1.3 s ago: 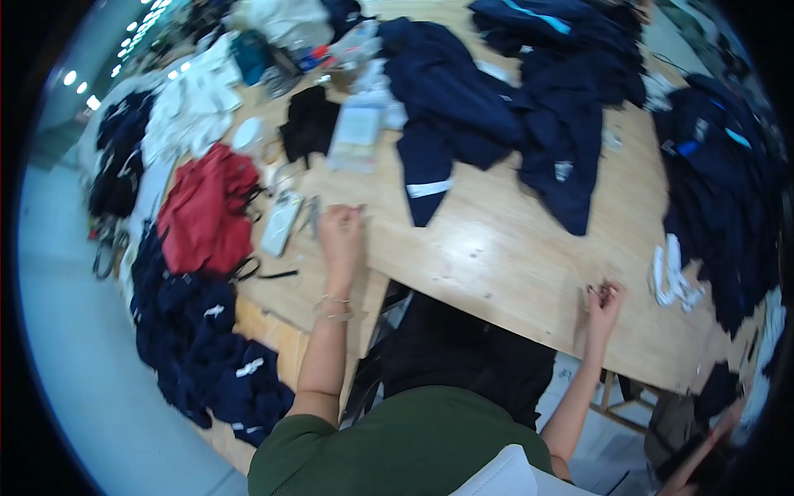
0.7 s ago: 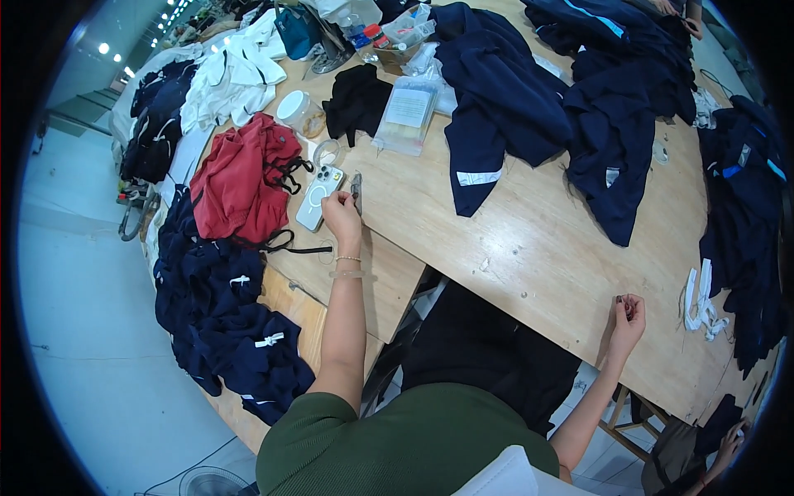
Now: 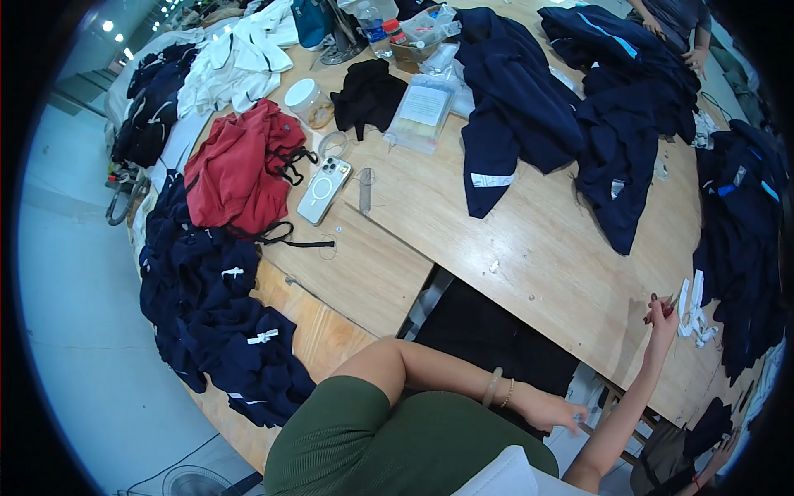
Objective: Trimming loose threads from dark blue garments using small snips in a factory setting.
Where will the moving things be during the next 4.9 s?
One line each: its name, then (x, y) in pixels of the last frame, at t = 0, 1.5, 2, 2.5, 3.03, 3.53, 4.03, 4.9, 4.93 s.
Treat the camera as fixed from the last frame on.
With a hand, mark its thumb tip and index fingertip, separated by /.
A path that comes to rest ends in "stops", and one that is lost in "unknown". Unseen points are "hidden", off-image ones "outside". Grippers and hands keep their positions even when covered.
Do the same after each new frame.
navy shorts with white trim: (618, 159) (689, 260) (619, 267) (606, 282) (590, 288) (595, 287) (596, 285) (586, 291) (588, 291)
red-handled thread snips: (666, 306) hidden (703, 258) (682, 285) (635, 276) (636, 306) (633, 306) (660, 300) (668, 305)
left hand: (549, 431)/(567, 430) (665, 140)/(667, 159) (685, 163)/(682, 162) (639, 189)/(644, 192) (595, 307)/(602, 290) (606, 297)/(612, 284) (606, 299)/(614, 287) (613, 255)/(621, 246) (616, 241)/(626, 234)

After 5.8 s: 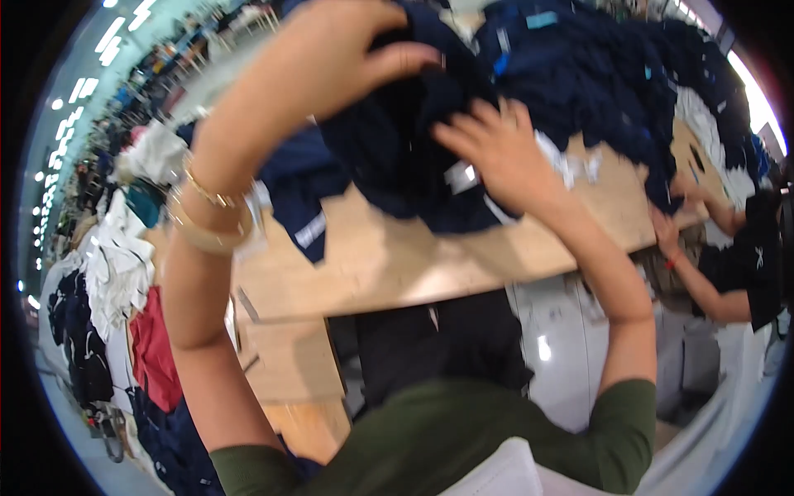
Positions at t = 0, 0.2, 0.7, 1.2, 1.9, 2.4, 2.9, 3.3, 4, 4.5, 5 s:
navy shorts with white trim: (409, 130) (369, 126) (390, 114) (440, 236) (447, 270) (430, 283) stops
red-handled thread snips: (469, 175) (403, 208) (556, 75) (506, 145) (458, 212) (438, 227) (463, 235) (456, 222) (462, 222) (467, 223) (476, 206)
left hand: (414, 57)/(394, 35) (407, 36)/(382, 18) (266, 120)/(260, 106) (308, 300)/(320, 288) (404, 238)/(401, 227) (405, 239)/(407, 223) (407, 243)/(409, 227) (410, 247)/(412, 231) (413, 247)/(416, 230) (413, 250)/(419, 232) (418, 258)/(416, 241)
right hand: (463, 157)/(430, 130) (407, 196)/(367, 168) (523, 88)/(525, 89) (494, 107)/(494, 110) (442, 211)/(433, 206) (419, 231)/(408, 230) (433, 235)/(433, 220) (444, 228)/(449, 217) unknown

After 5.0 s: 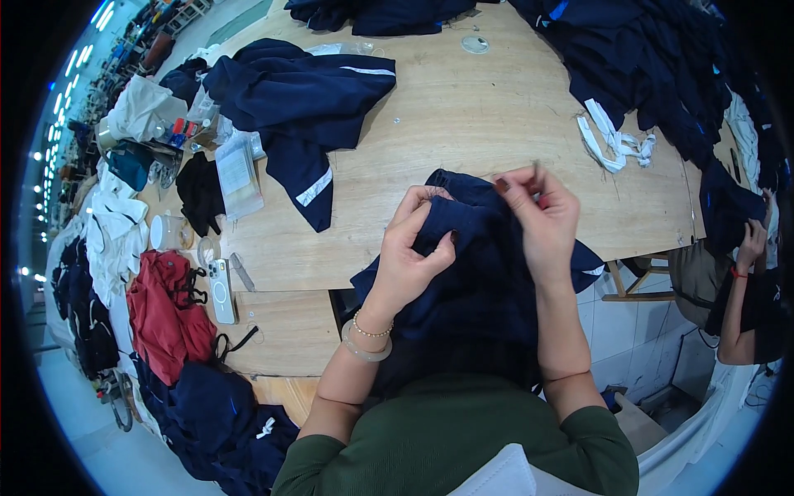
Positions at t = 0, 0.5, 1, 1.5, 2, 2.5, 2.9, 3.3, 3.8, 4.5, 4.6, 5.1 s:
red-handled thread snips: (537, 185) (574, 184) (501, 219) (497, 222) (492, 223) (504, 222) (497, 224) (497, 223) (520, 220) (493, 217) (497, 212) (497, 182)
left hand: (454, 240)/(453, 217) (453, 241)/(456, 219) (453, 244)/(457, 219) (452, 245)/(455, 220) (452, 245)/(455, 224) (451, 243)/(450, 224) (452, 243)/(453, 219) (451, 243)/(453, 221) (451, 240)/(452, 219) (454, 225)/(438, 201) (456, 227)/(445, 198) (450, 208)/(451, 205)
right hand: (507, 182)/(502, 178) (568, 181)/(569, 167) (500, 235)/(499, 203) (496, 238)/(494, 205) (488, 240)/(486, 206) (502, 234)/(511, 207) (496, 235)/(505, 211) (491, 236)/(499, 209) (518, 222)/(508, 195) (482, 225)/(486, 223) (479, 221)/(482, 224) (495, 197)/(497, 192)

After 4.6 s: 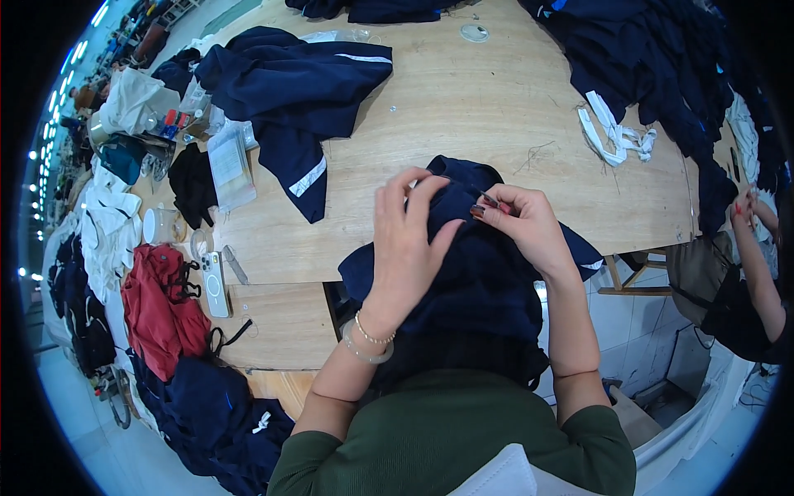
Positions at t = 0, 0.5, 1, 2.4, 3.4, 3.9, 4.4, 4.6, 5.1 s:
navy shorts with white trim: (469, 263) (466, 261) (464, 260) (464, 258) (444, 215) (437, 230) stops
red-handled thread snips: (494, 203) (494, 173) (487, 201) (476, 191) (718, 99) (545, 173) (492, 192) (490, 196) (570, 142)
left hand: (451, 219)/(440, 189) (445, 199)/(445, 196) (439, 193)/(441, 191) (428, 183)/(424, 176) (305, 273)/(291, 222) (418, 223)/(403, 203) (433, 202)/(437, 178) (436, 209)/(441, 180) (426, 209)/(432, 181)
right hand: (475, 213)/(478, 215) (491, 188)/(493, 183) (481, 210)/(496, 193) (471, 196)/(486, 183) (652, 109)/(639, 101) (512, 166)/(503, 166) (469, 187)/(472, 188) (464, 188)/(471, 195) (544, 138)/(538, 135)

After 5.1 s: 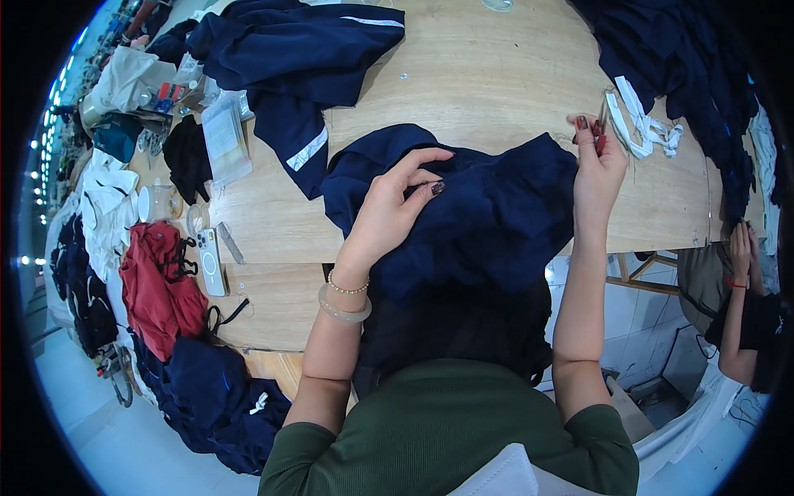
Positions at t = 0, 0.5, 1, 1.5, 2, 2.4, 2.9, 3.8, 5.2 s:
red-handled thread snips: (600, 129) (532, 152) (480, 180) (555, 126) (504, 175) (503, 184) (489, 197) (488, 190) (496, 131)
right hand: (573, 122)/(566, 117) (509, 158)/(504, 162) (468, 182)/(476, 185) (521, 137)/(517, 131) (482, 174)/(480, 165) (503, 190)/(508, 188) (487, 202)/(496, 203) (482, 197)/(491, 198) (475, 141)/(478, 142)

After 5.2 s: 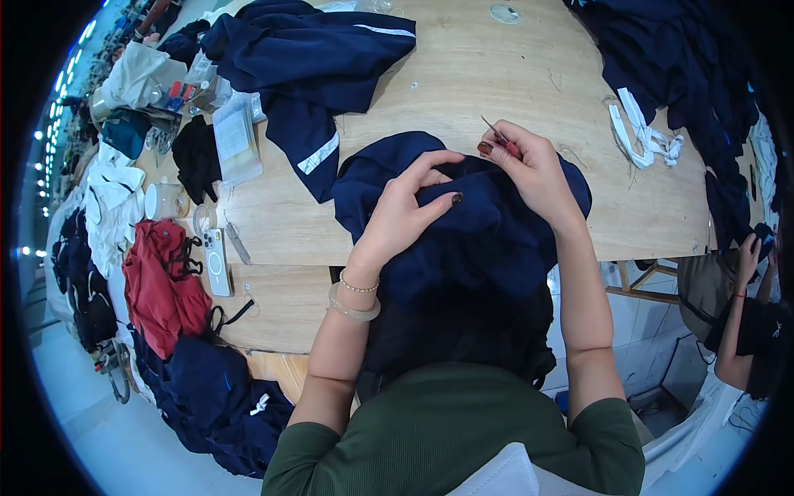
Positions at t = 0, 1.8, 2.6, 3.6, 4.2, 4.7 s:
red-handled thread snips: (504, 140) (474, 179) (484, 159) (476, 136) (525, 136) (544, 154)
left hand: (458, 200)/(459, 162) (435, 175)/(434, 173) (421, 167)/(427, 168) (451, 195)/(433, 171) (397, 143)/(399, 141) (411, 230)/(408, 195)
right hand: (484, 150)/(486, 151) (475, 184)/(477, 170) (482, 170)/(485, 156) (468, 145)/(474, 148) (518, 134)/(511, 124) (542, 171)/(544, 165)

